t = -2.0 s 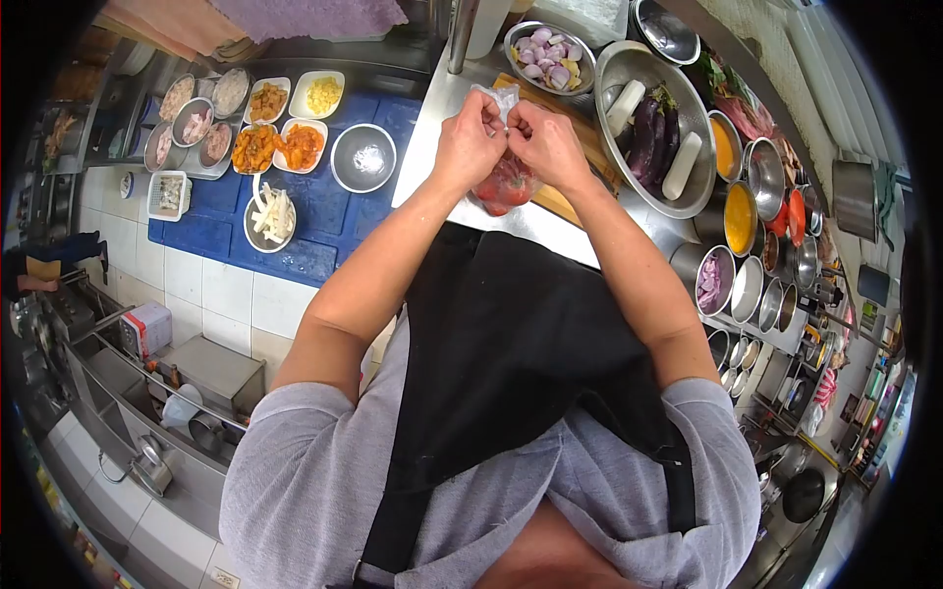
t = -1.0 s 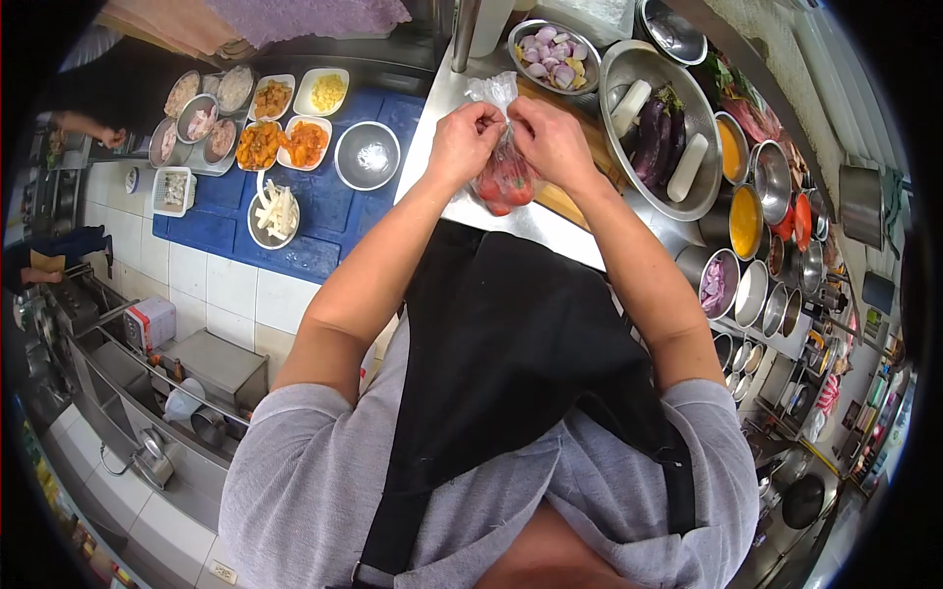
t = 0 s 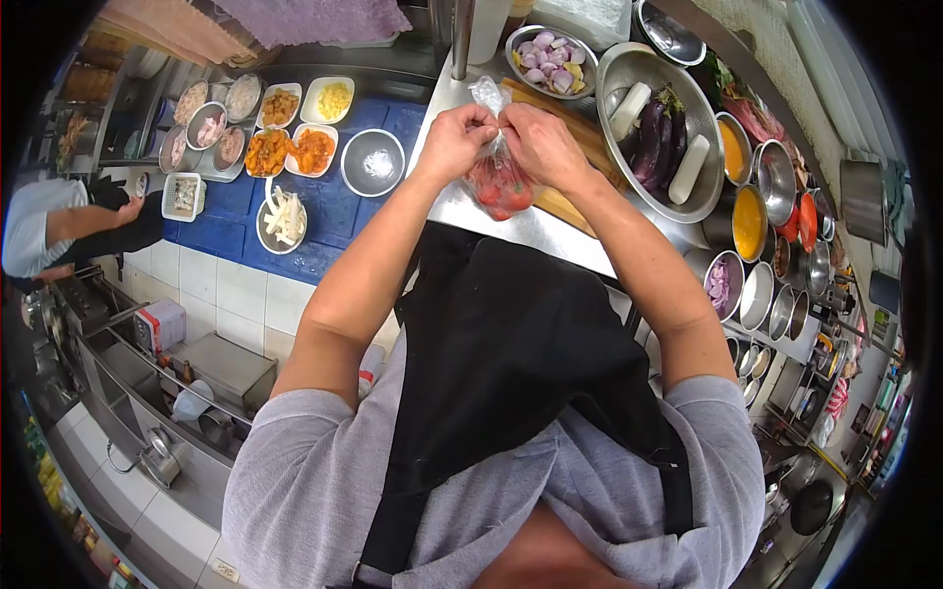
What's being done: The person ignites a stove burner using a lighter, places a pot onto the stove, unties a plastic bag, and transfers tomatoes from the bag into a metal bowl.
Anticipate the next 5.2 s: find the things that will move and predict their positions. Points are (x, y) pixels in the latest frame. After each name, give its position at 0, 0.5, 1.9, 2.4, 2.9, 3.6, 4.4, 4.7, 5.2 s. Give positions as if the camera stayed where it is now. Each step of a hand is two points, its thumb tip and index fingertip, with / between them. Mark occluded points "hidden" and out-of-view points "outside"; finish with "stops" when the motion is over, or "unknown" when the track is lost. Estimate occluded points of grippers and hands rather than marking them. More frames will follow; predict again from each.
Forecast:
left hand: (493, 131)/(492, 129) (494, 136)/(494, 129) (488, 128)/(493, 120) (486, 127)/(484, 120) (477, 120)/(476, 116) (494, 125)/(495, 109) (495, 121)/(497, 107) stops

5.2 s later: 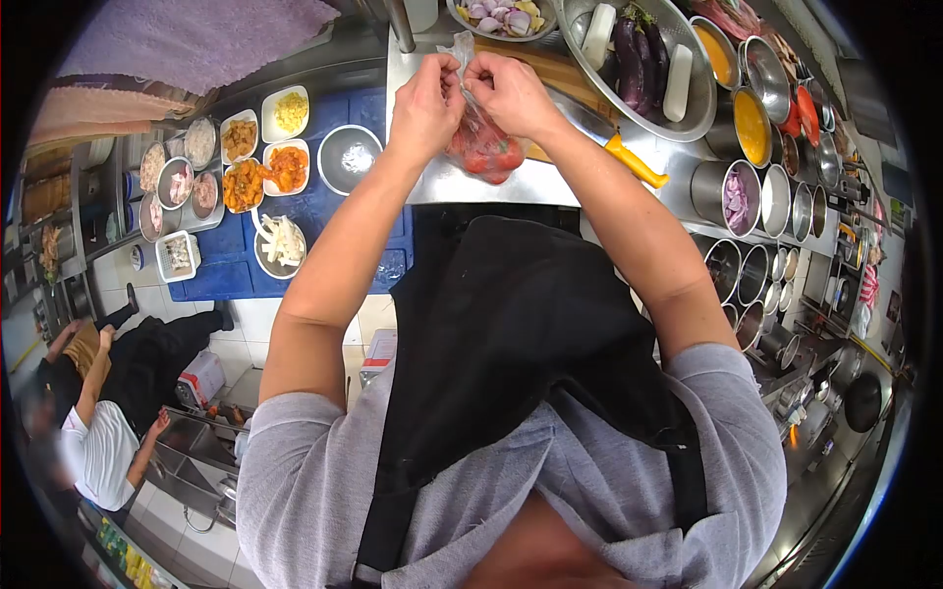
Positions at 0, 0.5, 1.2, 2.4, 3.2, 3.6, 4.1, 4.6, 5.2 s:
clear plastic bag of tomatoes: (482, 143) (479, 140) (479, 139) (480, 143) (480, 140) (480, 140) (478, 140) (481, 113) (485, 91)
left hand: (460, 86)/(452, 66) (454, 83)/(443, 64) (458, 90)/(454, 80) (454, 86)/(451, 89) (461, 85)/(465, 94) (458, 84)/(466, 91) (462, 90)/(458, 91) (461, 68)/(461, 61) (464, 51)/(466, 52)
right hand: (468, 83)/(471, 80) (472, 79)/(473, 75) (470, 83)/(469, 79) (475, 83)/(471, 75) (471, 89)/(463, 82) (469, 90)/(464, 81) (469, 93)/(475, 81) (474, 66)/(473, 55) (482, 40)/(480, 34)

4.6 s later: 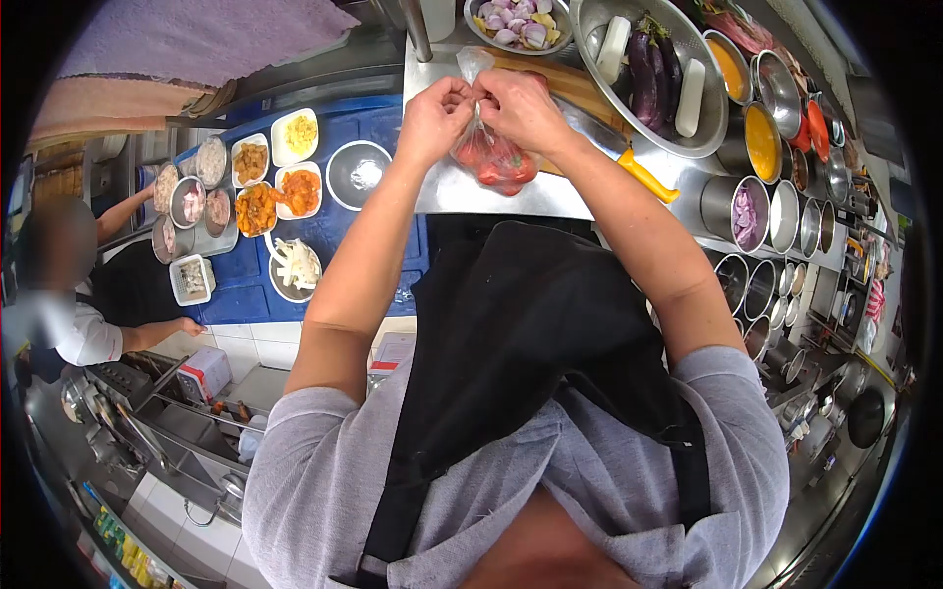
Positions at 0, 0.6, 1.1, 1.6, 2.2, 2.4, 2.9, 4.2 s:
clear plastic bag of tomatoes: (492, 152) (496, 129) (492, 132) (492, 145) (489, 172) stops
left hand: (472, 104)/(471, 97) (475, 85)/(476, 86) (474, 84)/(475, 91) (479, 88)/(481, 92) (472, 114)/(472, 119) (471, 110)/(478, 121) (466, 120)/(464, 121) (469, 123)/(461, 115)
right hand: (485, 104)/(484, 92) (493, 77)/(490, 69) (492, 84)/(487, 77) (488, 93)/(487, 87) (485, 120)/(481, 111) stops

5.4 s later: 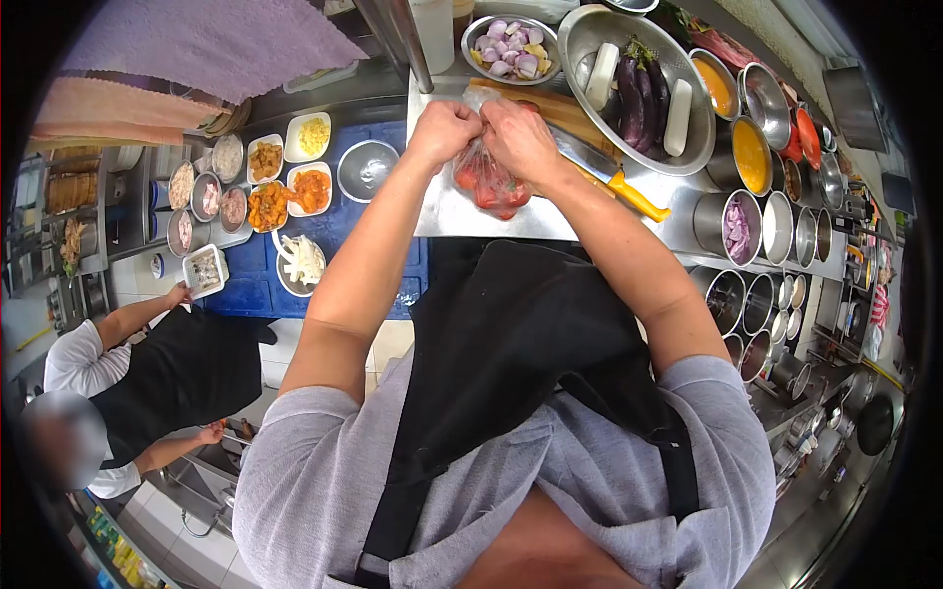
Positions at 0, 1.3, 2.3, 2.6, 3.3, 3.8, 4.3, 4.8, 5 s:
clear plastic bag of tomatoes: (489, 175) (495, 175) (492, 180) (494, 179) (490, 180) (480, 156) (485, 175) stops
left hand: (479, 124)/(478, 130) (470, 126)/(465, 125) (475, 126)/(478, 109) (482, 125)/(478, 99) (469, 127)/(457, 98) (442, 125)/(427, 99) (456, 128)/(443, 99) (462, 117)/(443, 95) (461, 114)/(444, 89)
right hand: (492, 126)/(491, 119) (494, 122)/(496, 113) (494, 133)/(488, 119) (498, 131)/(491, 122) (494, 132)/(491, 123) (518, 143)/(510, 136) (472, 134)/(471, 126) (489, 128)/(486, 120) (483, 119)/(484, 109)

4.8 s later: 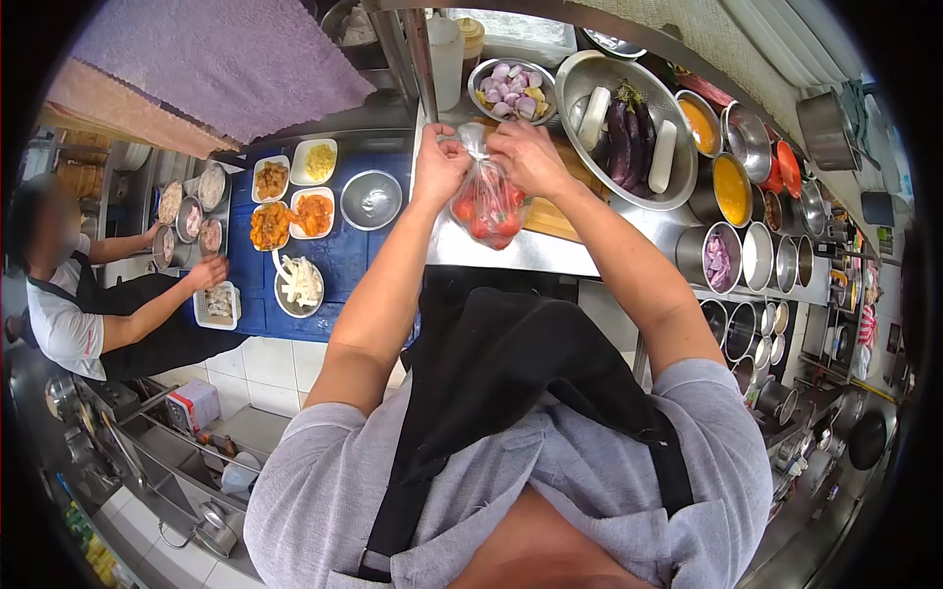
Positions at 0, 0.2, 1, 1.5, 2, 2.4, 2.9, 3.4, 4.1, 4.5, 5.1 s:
left hand: (467, 154)/(451, 132) (467, 151)/(453, 126) (476, 149)/(474, 125) (469, 148)/(469, 137) (487, 164)/(487, 157) (475, 151)/(471, 147) (473, 147)/(467, 142) (470, 148)/(465, 142) (478, 156)/(473, 146) (481, 158)/(475, 149) (466, 157)/(461, 148)
right hand: (492, 165)/(490, 157) (487, 156)/(489, 147) (490, 159)/(492, 152) (501, 161)/(501, 156) (500, 163)/(503, 158) (503, 167)/(502, 161) (492, 168)/(494, 158) (496, 165)/(499, 157) (493, 166)/(496, 161) (523, 144)/(524, 138) (488, 163)/(488, 156)

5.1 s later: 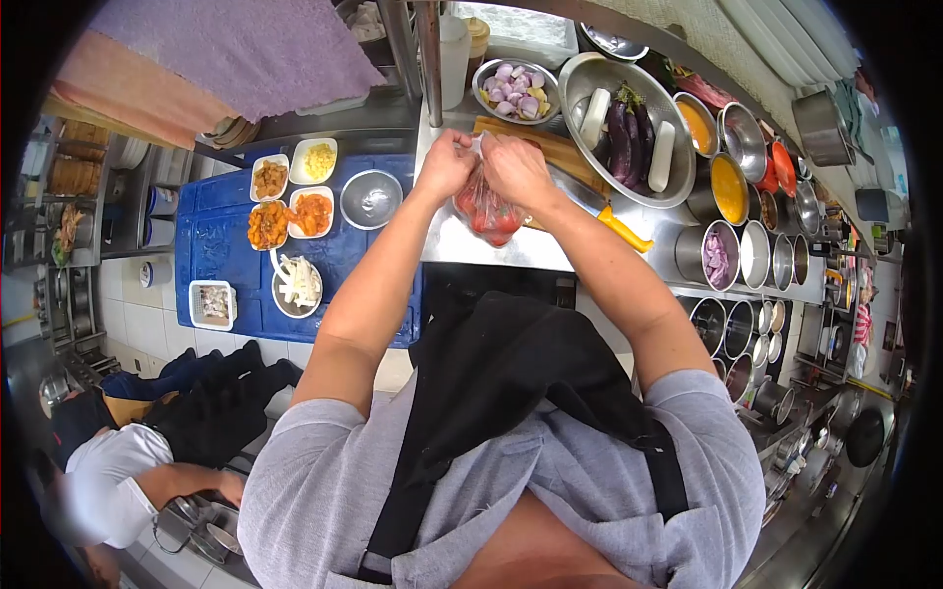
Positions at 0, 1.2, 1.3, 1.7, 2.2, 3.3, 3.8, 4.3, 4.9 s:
clear plastic bag of tomatoes: (488, 205) (497, 199) (496, 203) (513, 193) (518, 202) (520, 170) (499, 177) (460, 208) (343, 299)
empty metal bowl: (613, 41) (613, 41) (613, 41) (613, 41) (613, 41) hidden (650, 143) (546, 186) (471, 177)
left hand: (472, 153)/(466, 144) (481, 154)/(479, 151) (483, 155)/(477, 149) (490, 158)/(490, 145) (473, 211)/(468, 204) (501, 223)/(511, 212) (480, 187)/(456, 156) (420, 213)/(427, 202) (316, 304)/(320, 294)
right hand: (495, 158)/(494, 152) (510, 167)/(511, 157) (507, 161)/(510, 154) (541, 103)/(530, 85) (535, 161)/(522, 150) (630, 49)/(634, 48) (666, 194)/(671, 184) (575, 237)/(582, 222) (473, 257)/(449, 235)

